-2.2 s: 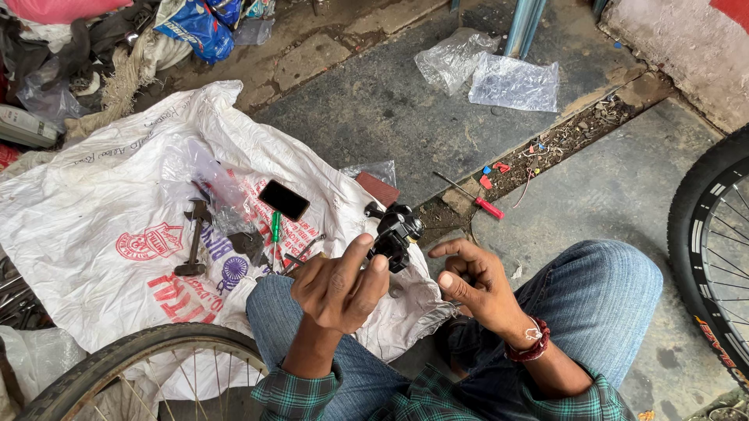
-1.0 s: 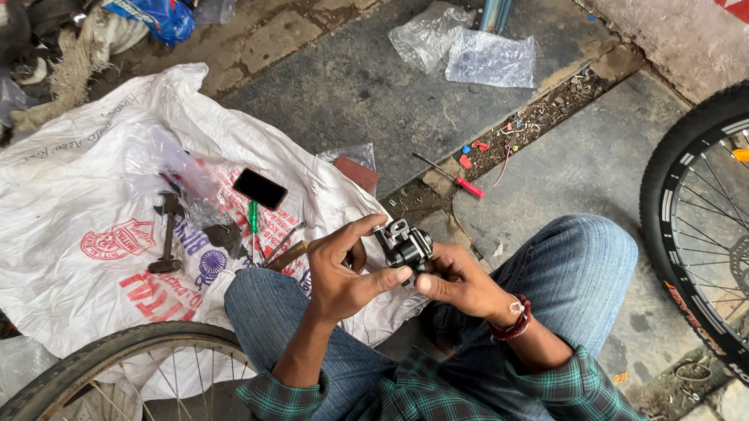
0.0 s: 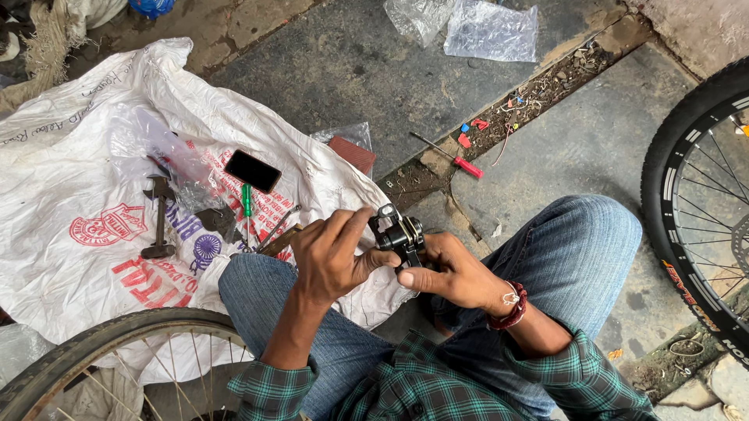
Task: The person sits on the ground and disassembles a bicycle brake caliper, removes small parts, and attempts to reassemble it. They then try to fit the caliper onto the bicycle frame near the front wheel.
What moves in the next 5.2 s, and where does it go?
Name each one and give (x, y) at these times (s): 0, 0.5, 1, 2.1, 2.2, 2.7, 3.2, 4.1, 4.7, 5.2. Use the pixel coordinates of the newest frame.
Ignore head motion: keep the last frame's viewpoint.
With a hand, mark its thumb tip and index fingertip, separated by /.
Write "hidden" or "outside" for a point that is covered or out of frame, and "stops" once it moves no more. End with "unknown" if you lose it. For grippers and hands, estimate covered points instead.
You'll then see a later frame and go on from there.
black bicycle brake caliper: (398, 235) (400, 231) (394, 230) (394, 233) (394, 233) (393, 232) (391, 233) (394, 244) (392, 243) (395, 251)
left hand: (397, 261)/(367, 211) (395, 247)/(380, 223) (399, 250)/(380, 221) (402, 259)/(376, 235) (402, 258)/(378, 234) (404, 257)/(377, 232) (392, 251)/(360, 203) (392, 269)/(368, 232) (389, 261)/(368, 202) (395, 271)/(363, 251)
right hand: (402, 280)/(406, 273) (400, 274)/(412, 272) (395, 261)/(410, 264) (400, 256)/(405, 260) (399, 257)/(406, 260) (401, 255)/(410, 263) (394, 269)/(404, 263) (389, 282)/(410, 278) (389, 285)/(416, 284) (389, 292)/(416, 281)

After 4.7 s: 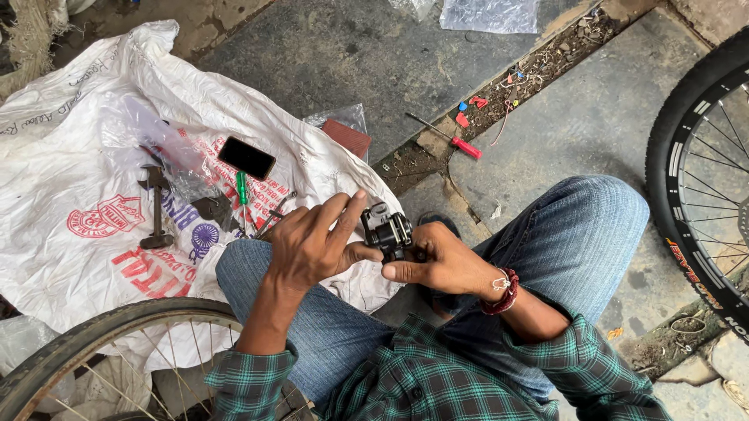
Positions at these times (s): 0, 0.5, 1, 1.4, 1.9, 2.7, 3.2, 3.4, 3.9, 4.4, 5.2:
black bicycle brake caliper: (387, 232) (391, 239) (382, 242) stops
left hand: (384, 252)/(361, 190) (391, 261)/(359, 240) (381, 263)/(345, 222) (380, 265)/(346, 218) (379, 255)/(360, 209) (363, 236)/(352, 209) (374, 255)/(357, 212) (374, 253)/(361, 217) (375, 252)/(359, 215) (378, 260)/(360, 202) (379, 265)/(355, 209)
right hand: (385, 275)/(414, 273) (386, 282)/(415, 269) (383, 289)/(411, 274) (383, 287)/(401, 271) (384, 279)/(396, 262) (384, 281)/(394, 260) (386, 281)/(402, 264) (388, 276)/(399, 258) (386, 273)/(396, 254) (388, 281)/(409, 268) (385, 288)/(411, 272)

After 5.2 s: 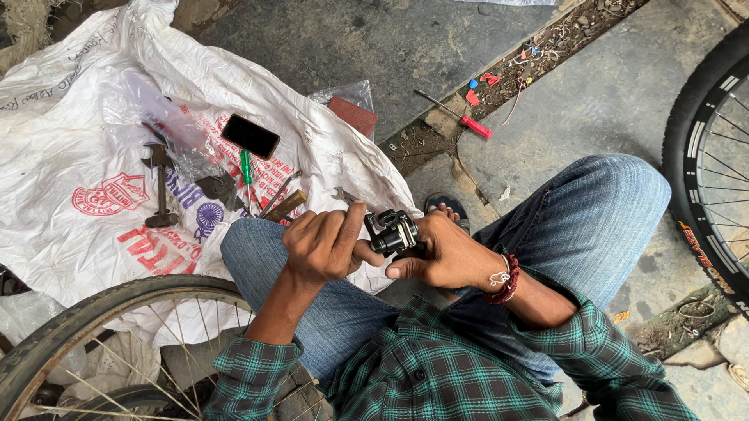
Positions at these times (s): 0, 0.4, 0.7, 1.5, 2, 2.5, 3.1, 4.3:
black bicycle brake caliper: (392, 233) (391, 232) (391, 232) (392, 230) (392, 227) (394, 211) (391, 208) (376, 154)
L-shaped Allen key: hidden hidden hidden (298, 221) hidden hidden hidden (399, 204)
left hand: (383, 254)/(359, 197) (383, 250)/(359, 197) (383, 250)/(359, 199) (384, 251)/(363, 213) (382, 239)/(366, 186) (392, 234)/(380, 184) (399, 219)/(384, 177) (347, 148)/(384, 145)
right hand: (390, 277)/(417, 261) (390, 277)/(411, 261) (389, 277)/(410, 263) (390, 271)/(407, 255) (391, 266)/(414, 260) (400, 237)/(418, 227) (401, 237)/(414, 225) (464, 254)/(448, 252)

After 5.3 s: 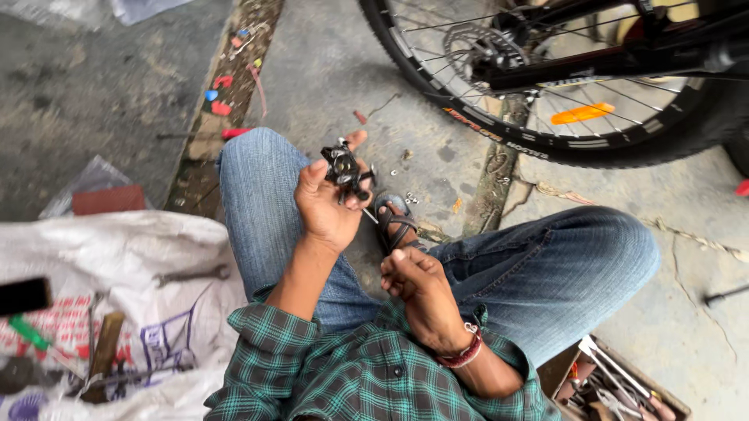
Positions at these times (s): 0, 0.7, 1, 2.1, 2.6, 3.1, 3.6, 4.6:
black bicycle brake caliper: (344, 170) (420, 181) (452, 214) (458, 245) (460, 250) (457, 255) (456, 256) (465, 245)
left hand: (318, 159)/(360, 135) (401, 172)/(444, 157) (439, 214)/(469, 206) (446, 224)/(481, 217) (456, 247)/(479, 226) (452, 257)/(480, 228) (446, 256)/(474, 229) (461, 235)/(480, 211)
right hand: (398, 252)/(391, 267) (452, 238)/(442, 232) (463, 248)/(459, 247) (487, 264)/(475, 264) (484, 265)/(468, 267) (488, 269)/(470, 262) (491, 274)/(477, 264) (490, 260)/(472, 269)

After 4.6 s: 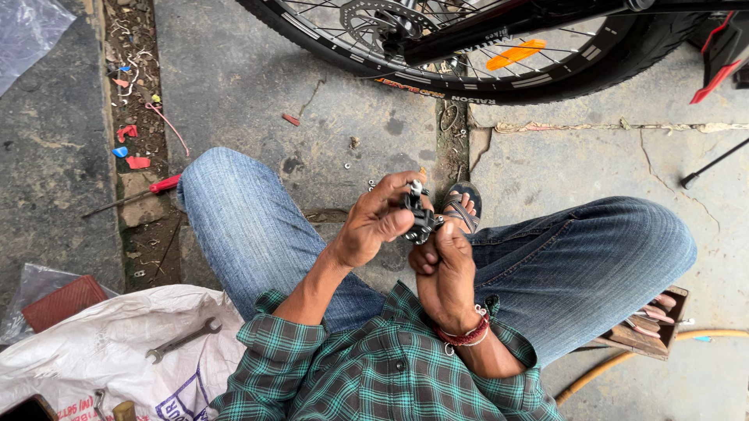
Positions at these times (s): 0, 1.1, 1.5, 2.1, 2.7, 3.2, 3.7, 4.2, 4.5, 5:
black bicycle brake caliper: (419, 218) (402, 213) (403, 213) (403, 214) (404, 214) (400, 213) (423, 214) (424, 215) stops
left hand: (407, 215)/(422, 178) (396, 201)/(416, 186) (396, 198)/(415, 190) (402, 194)/(410, 192) (386, 189)/(413, 194) (379, 181)/(410, 184) (407, 203)/(410, 182) (408, 200)/(411, 183) (410, 204)/(411, 188) (401, 197)/(407, 179)
right hand: (451, 221)/(436, 236) (440, 236)/(428, 232) (442, 233)/(429, 231) (442, 226)/(430, 226) (444, 224)/(431, 222) (429, 236)/(421, 223) (456, 227)/(444, 216) (458, 228)/(446, 217) (459, 235)/(449, 218) (459, 237)/(451, 218)

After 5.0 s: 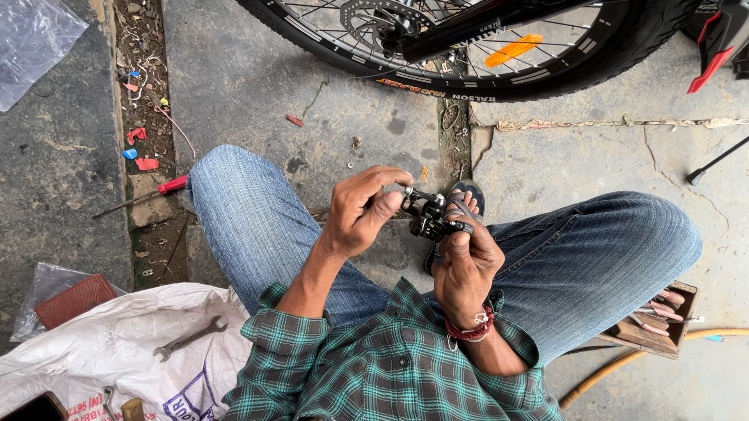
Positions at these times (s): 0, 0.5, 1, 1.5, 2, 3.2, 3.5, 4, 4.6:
black bicycle brake caliper: (429, 216) (424, 217) (420, 217) (425, 217) (425, 215) (353, 130) (341, 133) (447, 189) (485, 213)
L-shaped Allen key: hidden hidden hidden hidden (363, 210) hidden hidden (333, 164) (333, 164)
small silver bolt with washers: hidden hidden hidden hidden hidden (431, 241) (441, 243) (446, 242) (465, 242)
left hand: (401, 195)/(407, 178) (402, 191)/(394, 194) (399, 185)/(381, 206) (409, 206)/(406, 185) (399, 214)/(404, 167) (355, 107)/(348, 135) (342, 125)/(335, 144) (451, 219)/(456, 176) (374, 181)/(375, 173)
right hand: (460, 234)/(452, 217) (457, 231)/(448, 217) (455, 230)/(445, 219) (462, 227)/(450, 215) (463, 229)/(454, 215) (475, 213)/(439, 208) (488, 214)/(451, 209) (477, 214)/(461, 206) (507, 211)/(468, 202)

